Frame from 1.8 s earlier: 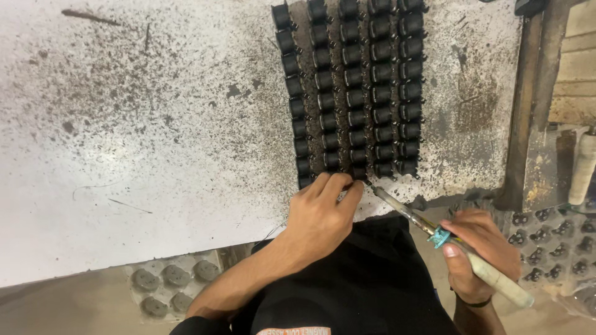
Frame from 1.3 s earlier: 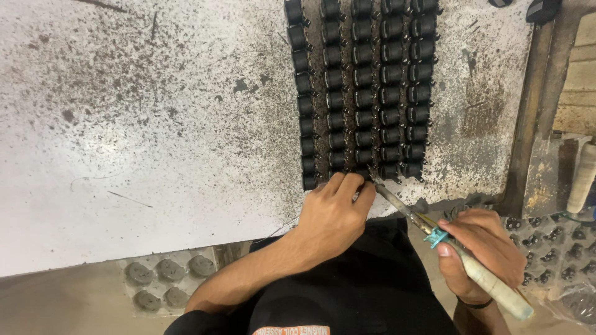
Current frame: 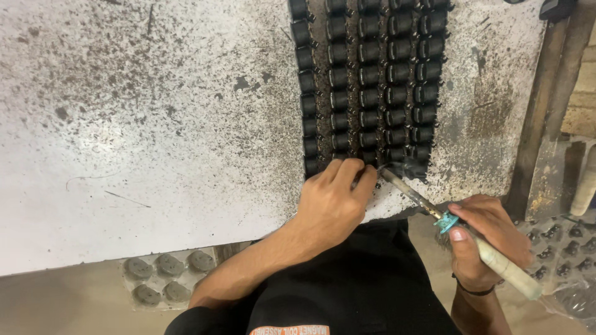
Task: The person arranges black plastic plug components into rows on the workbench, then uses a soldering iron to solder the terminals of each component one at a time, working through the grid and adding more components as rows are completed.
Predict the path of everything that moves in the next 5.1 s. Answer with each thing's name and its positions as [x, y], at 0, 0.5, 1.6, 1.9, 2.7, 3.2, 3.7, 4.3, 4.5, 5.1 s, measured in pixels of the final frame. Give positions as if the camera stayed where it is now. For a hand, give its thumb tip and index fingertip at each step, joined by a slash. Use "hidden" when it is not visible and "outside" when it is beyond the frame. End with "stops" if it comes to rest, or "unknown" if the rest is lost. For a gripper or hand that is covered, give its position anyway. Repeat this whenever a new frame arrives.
soldering iron with teal collar: [458, 230] [450, 235] [455, 216] [449, 217] [470, 182] [457, 189] [485, 163] [475, 156] [470, 155] [492, 138]
thin solder wire: [375, 169] [375, 165] [375, 148] [376, 145] [374, 125] [378, 122] [411, 122] [379, 100] [380, 99] [422, 82]
left hand: [359, 186]/[368, 168] [367, 189]/[375, 171] [364, 175]/[371, 155] [365, 171]/[372, 156] [361, 149]/[369, 130] [365, 149]/[374, 135] [361, 155]/[385, 126] [364, 137]/[373, 113] [364, 133]/[372, 115] [361, 122]/[386, 104]
right hand: [452, 226]/[456, 207] [437, 223]/[448, 209] [443, 210]/[454, 190] [437, 203]/[447, 189] [471, 178]/[469, 159] [440, 178]/[453, 161] [487, 159]/[480, 142] [470, 149]/[474, 132] [455, 143]/[467, 127] [489, 130]/[487, 115]

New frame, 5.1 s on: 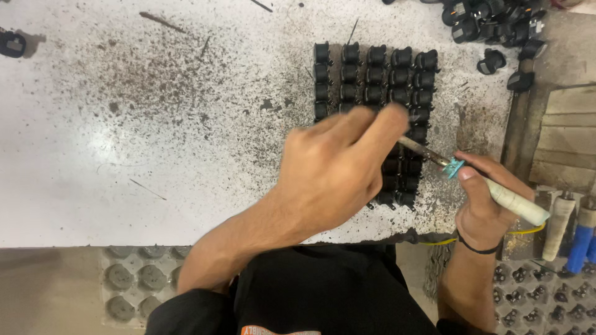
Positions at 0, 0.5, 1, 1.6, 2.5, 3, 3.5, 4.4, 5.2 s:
soldering iron with teal collar: [466, 175] [456, 166] [452, 160] [495, 187] [538, 236] [540, 225] stops
soldering iron with cream taped handle: [563, 207] [563, 207] [563, 207] [563, 207] [563, 207] [559, 245] [448, 232] [452, 155] [452, 146]
thin solder wire: [409, 118] [372, 114] [379, 115] [368, 104] [415, 264] [429, 275] [443, 245] [378, 98] [380, 100]
left hand: [361, 145]/[381, 132] [361, 134]/[369, 124] [369, 138]/[374, 126] [353, 116]/[360, 110] [410, 264]/[413, 262] [422, 275]/[428, 273] [446, 249]/[450, 248] [356, 115]/[370, 96] [366, 122]/[373, 108]
right hand: [464, 168]/[462, 157] [451, 160]/[453, 149] [440, 150]/[449, 139] [492, 186]/[493, 172] [515, 246]/[528, 238] [554, 263]/[565, 262] [452, 256]/[467, 246] [457, 155]/[456, 144] [447, 141]/[457, 129]

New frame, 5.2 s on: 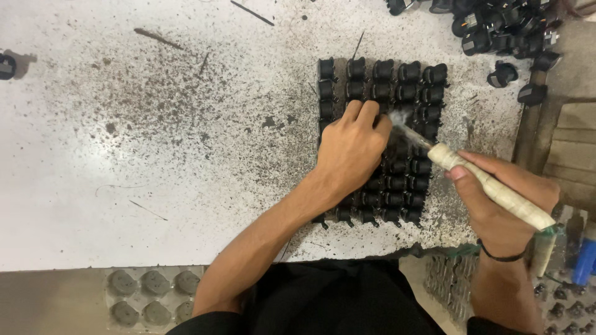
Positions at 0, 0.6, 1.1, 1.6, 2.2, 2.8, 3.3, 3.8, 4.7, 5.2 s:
soldering iron with cream taped handle: [461, 169] [476, 155] [469, 147] [472, 146] [479, 128] [474, 121] [464, 126] [451, 119] [449, 146] [445, 138]
thin solder wire: [386, 116] [431, 41] [395, 98] [399, 94] [393, 60] [402, 73] [347, 57] [363, 72] [364, 97] [368, 91]
left hand: [371, 139]/[379, 125] [377, 79]/[398, 70] [372, 112]/[381, 100] [379, 111]/[386, 98] [379, 76]/[395, 58] [384, 89]/[395, 72] [328, 80]/[340, 65] [350, 96]/[354, 84] [344, 115]/[351, 103] [359, 117]/[362, 101]
right hand: [456, 164]/[466, 152] [488, 155]/[487, 146] [473, 143]/[472, 136] [467, 142]/[475, 131] [488, 128]/[485, 124] [474, 114]/[476, 104] [472, 122]/[470, 118] [453, 114]/[453, 107] [454, 143]/[454, 136] [445, 136]/[448, 129]

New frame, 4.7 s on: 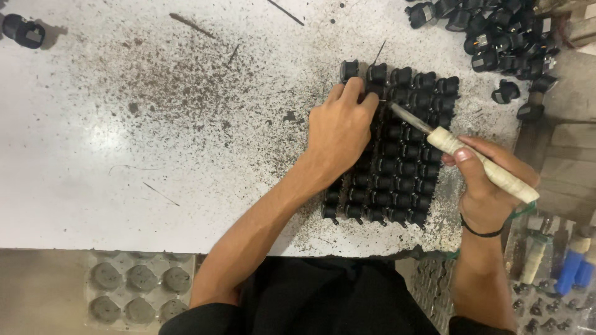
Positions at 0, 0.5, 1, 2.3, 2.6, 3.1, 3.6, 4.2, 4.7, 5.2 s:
soldering iron with cream taped handle: [458, 151] [456, 143] [454, 172] [447, 195] [446, 192] [447, 192] [441, 186] [441, 214] [431, 210] [436, 227]
thin solder wire: [381, 100] [384, 95] [376, 113] [370, 131] [377, 138] [377, 137] [376, 133] [369, 153] [375, 153] [363, 168]
left hand: [360, 116]/[368, 105] [373, 119]/[378, 105] [356, 129]/[366, 114] [351, 145]/[361, 129] [359, 152]/[365, 141] [356, 153]/[361, 142] [365, 152]/[373, 137] [348, 164]/[361, 151] [358, 171]/[367, 159] [338, 183]/[353, 164]
right hand: [464, 148]/[463, 142] [457, 141]/[459, 135] [459, 170]/[459, 163] [450, 193]/[452, 184] [451, 188]/[453, 183] [451, 187]/[453, 181] [437, 180]/[449, 171] [446, 214]/[449, 204] [426, 208]/[438, 198] [445, 228]/[446, 218]

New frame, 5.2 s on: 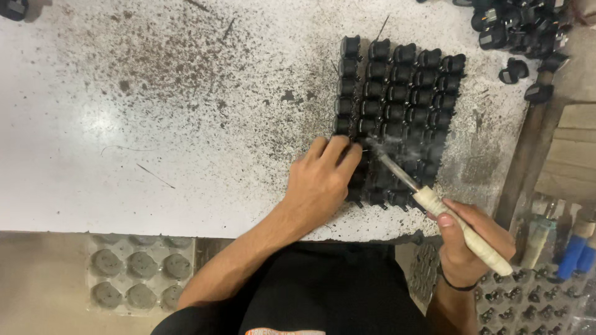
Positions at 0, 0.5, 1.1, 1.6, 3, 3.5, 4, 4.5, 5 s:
soldering iron with cream taped handle: [438, 209] [432, 212] [434, 229] [427, 232] [422, 252] [420, 252] [417, 272] [414, 272] [430, 266]
thin solder wire: [364, 149] [373, 154] [356, 163] [370, 172] [360, 187] [369, 188] [350, 204] [356, 209] [326, 221]
left hand: [338, 165]/[354, 145] [355, 172]/[362, 157] [330, 177]/[345, 157] [355, 188]/[360, 175] [348, 203]/[355, 187] [353, 205]/[366, 187] [327, 219]/[346, 202] [340, 226]/[353, 207] [309, 215]/[323, 208]
right hand: [447, 210]/[448, 200] [430, 211]/[440, 199] [438, 229]/[443, 217] [427, 233]/[437, 221] [423, 253]/[432, 241] [420, 253]/[429, 241] [421, 276]/[430, 264] [413, 274]/[424, 263] [437, 270]/[439, 257]

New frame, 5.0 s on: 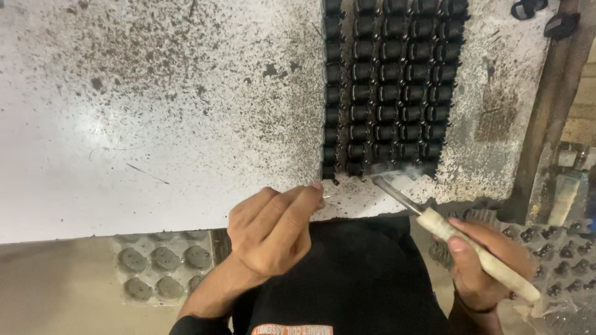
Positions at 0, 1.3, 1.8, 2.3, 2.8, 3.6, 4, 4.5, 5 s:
soldering iron with cream taped handle: [445, 232] [424, 228] [409, 222] [400, 224] [416, 203] [396, 204] [422, 180] [416, 179] [404, 181]
thin solder wire: [325, 197] [311, 203] [333, 164] [338, 160] [331, 144] [339, 140] [330, 118] [338, 125] [342, 123]
left hand: [308, 192]/[320, 183] [301, 201]/[307, 190] [316, 183]/[327, 164] [332, 176]/[335, 162] [304, 166]/[321, 136] [334, 156]/[334, 145] [306, 145]/[320, 115] [325, 140]/[328, 128] [334, 143]/[335, 129]
right hand: [454, 235]/[455, 221] [425, 231]/[429, 216] [406, 224]/[417, 210] [394, 223]/[405, 211] [420, 206]/[428, 190] [392, 206]/[404, 192] [428, 181]/[432, 168] [419, 184]/[428, 169] [401, 179]/[413, 168]

